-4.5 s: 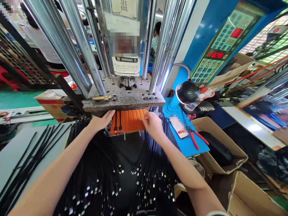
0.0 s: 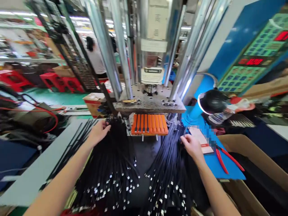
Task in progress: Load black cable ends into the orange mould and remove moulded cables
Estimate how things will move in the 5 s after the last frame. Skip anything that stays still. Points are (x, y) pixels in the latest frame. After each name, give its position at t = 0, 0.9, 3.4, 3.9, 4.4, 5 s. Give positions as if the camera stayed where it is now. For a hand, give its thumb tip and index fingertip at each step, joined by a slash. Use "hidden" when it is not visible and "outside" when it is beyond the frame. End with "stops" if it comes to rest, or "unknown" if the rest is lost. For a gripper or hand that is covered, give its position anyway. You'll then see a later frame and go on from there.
pair of black cables: hidden (153, 119) (149, 123) stops
left hand: (110, 126)/(108, 127) (159, 105)/(156, 109) unknown
right hand: (181, 136)/(181, 142) (148, 146)/(151, 150) (154, 115)/(156, 115) (174, 142)/(178, 148) (177, 135)/(180, 137) (183, 135)/(184, 142)

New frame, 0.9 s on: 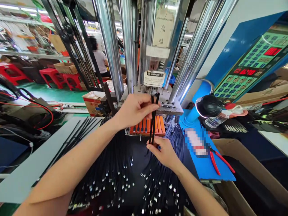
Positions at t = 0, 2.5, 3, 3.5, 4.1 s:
pair of black cables: (153, 120) (148, 125) stops
right hand: (148, 146)/(150, 150) (153, 117)/(156, 117) (172, 144)/(176, 150) (175, 138)/(178, 140) (181, 137)/(181, 145)

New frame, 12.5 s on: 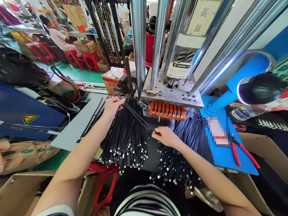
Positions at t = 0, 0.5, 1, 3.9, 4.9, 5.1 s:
bunch of moulded black cables: (167, 110) (167, 110) (167, 110) (73, 109) (93, 109) (93, 109)
pair of black cables: (137, 117) (130, 119) (128, 118) (129, 119) (151, 108) (141, 105)
left hand: (125, 100)/(122, 104) (115, 105)/(113, 108) (114, 104)/(110, 102) (88, 113)/(88, 113) (151, 110)/(153, 111) (152, 110)/(155, 111)
right hand: (153, 135)/(155, 138) (153, 124)/(151, 125) (156, 115)/(154, 115) (173, 139)/(170, 134) (157, 95)/(159, 100) (156, 96)/(157, 100)

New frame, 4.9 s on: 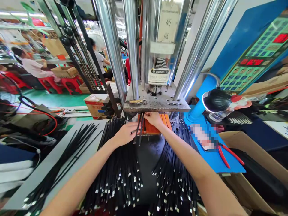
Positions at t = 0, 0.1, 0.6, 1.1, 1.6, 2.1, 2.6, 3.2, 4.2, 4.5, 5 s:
pair of black cables: (140, 127) (130, 126) (143, 118) (143, 123) stops
pair of black cables: hidden hidden hidden hidden (130, 140) (153, 135) (154, 136) (155, 127) (152, 122) stops
left hand: (139, 130)/(142, 130) (141, 130)/(144, 130) (144, 126)/(146, 118) unknown
right hand: (143, 114)/(146, 118) (142, 115)/(144, 118) (147, 113)/(147, 114) (159, 119)/(160, 121) (177, 132)/(180, 137) (156, 134)/(158, 128) (153, 131)/(153, 133) (151, 116)/(152, 120) (168, 120)/(168, 120) (176, 130)/(177, 134) (168, 137)/(170, 143)

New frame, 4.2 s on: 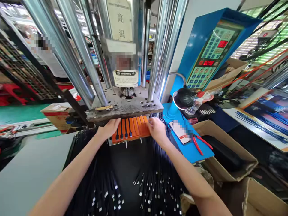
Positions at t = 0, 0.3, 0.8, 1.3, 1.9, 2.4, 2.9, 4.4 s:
pair of black cables: hidden hidden (144, 146) (141, 145) (145, 128) (137, 122) (137, 127) hidden
right hand: (147, 122)/(147, 122) (157, 131)/(158, 134) (143, 143)/(146, 149) (134, 142)/(137, 148) (134, 117)/(136, 121) (140, 117)/(138, 118) (144, 119)/(145, 121) (136, 140)/(135, 146)

